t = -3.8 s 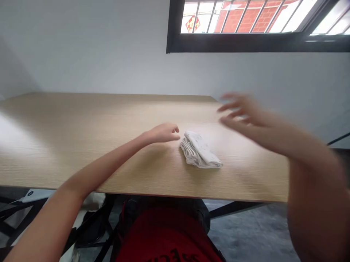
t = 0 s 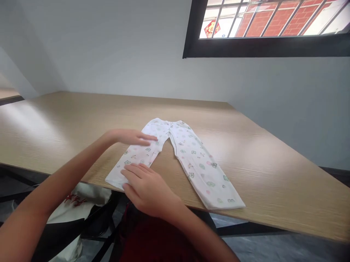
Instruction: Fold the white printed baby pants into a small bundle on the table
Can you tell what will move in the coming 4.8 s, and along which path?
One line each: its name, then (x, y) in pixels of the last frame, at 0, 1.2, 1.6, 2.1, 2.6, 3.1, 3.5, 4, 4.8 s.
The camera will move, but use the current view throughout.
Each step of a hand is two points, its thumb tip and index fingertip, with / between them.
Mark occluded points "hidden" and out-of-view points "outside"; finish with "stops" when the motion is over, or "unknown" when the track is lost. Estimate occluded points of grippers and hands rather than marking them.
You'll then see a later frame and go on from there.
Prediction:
white printed baby pants: (174, 146) (185, 148) (145, 150) (139, 155) (139, 155) (157, 149) (162, 175) (166, 149) (165, 150)
right hand: (129, 183)/(125, 172) (224, 192)/(227, 198) (155, 168)/(164, 174) (143, 140)/(138, 141) (158, 126)/(153, 122) (157, 175)/(158, 171) (179, 217)/(173, 223) (171, 131)/(167, 128) (182, 172)/(167, 157)

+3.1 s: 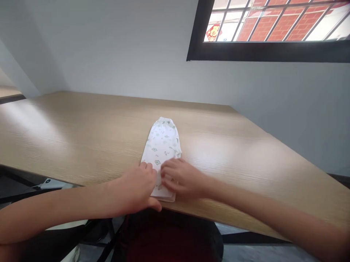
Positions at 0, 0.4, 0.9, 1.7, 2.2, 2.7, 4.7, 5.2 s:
white printed baby pants: (162, 153) (170, 182) (170, 153) (170, 154) (175, 151) (178, 154) hidden hidden
left hand: (163, 205)/(151, 182) (165, 232)/(161, 233) (166, 133)/(167, 128) (174, 149)/(170, 143) (156, 162)/(159, 163) (164, 141)/(165, 140) unknown
right hand: (163, 181)/(163, 176) (190, 230)/(184, 237) (176, 134)/(172, 131) (188, 178)/(172, 162) (192, 159)/(189, 159) (191, 145)/(189, 140) unknown

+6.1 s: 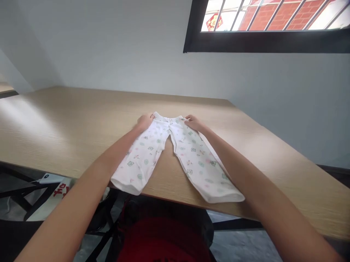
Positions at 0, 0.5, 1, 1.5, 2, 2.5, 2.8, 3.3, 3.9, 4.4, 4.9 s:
white printed baby pants: (172, 144) (175, 148) (175, 148) (175, 148) (175, 148) (176, 146) (146, 142) (138, 150) (138, 150) (152, 147) (151, 142)
left hand: (154, 117)/(154, 118) (200, 156)/(209, 156) (182, 120)/(185, 120) (161, 134)/(167, 129) (174, 122)/(182, 119) (178, 117)/(180, 117) (154, 114)/(156, 114) (155, 137)/(162, 135) (161, 130)/(160, 132) (154, 172)/(149, 165) (161, 141)/(170, 135)
right hand: (185, 123)/(185, 120) (184, 168)/(179, 160) (185, 203)/(179, 177) (110, 194)/(122, 165) (182, 187)/(178, 176) (207, 176)/(209, 178) (135, 172)/(128, 169) (145, 171)/(136, 164) (147, 198)/(135, 187) (160, 159)/(158, 161) (158, 148)/(152, 146)

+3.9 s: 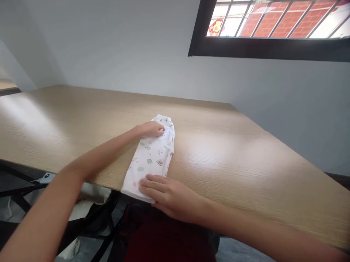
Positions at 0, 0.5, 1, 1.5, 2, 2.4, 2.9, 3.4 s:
white printed baby pants: (151, 155) (162, 150) (159, 144) (159, 144) (166, 143) (167, 144) (166, 145) (170, 153)
left hand: (167, 132)/(165, 134) (166, 177)/(159, 168) (168, 144)/(176, 138) (160, 124)/(159, 122) (152, 150)/(147, 152) (157, 133)/(157, 133) (162, 139)/(162, 133) (159, 153)/(155, 154)
right hand: (154, 202)/(143, 190) (171, 162)/(169, 165) (165, 150)/(158, 149) (174, 171)/(161, 158) (178, 150)/(179, 153) (180, 137)/(178, 135) (177, 150)/(176, 137) (185, 148)/(179, 143)

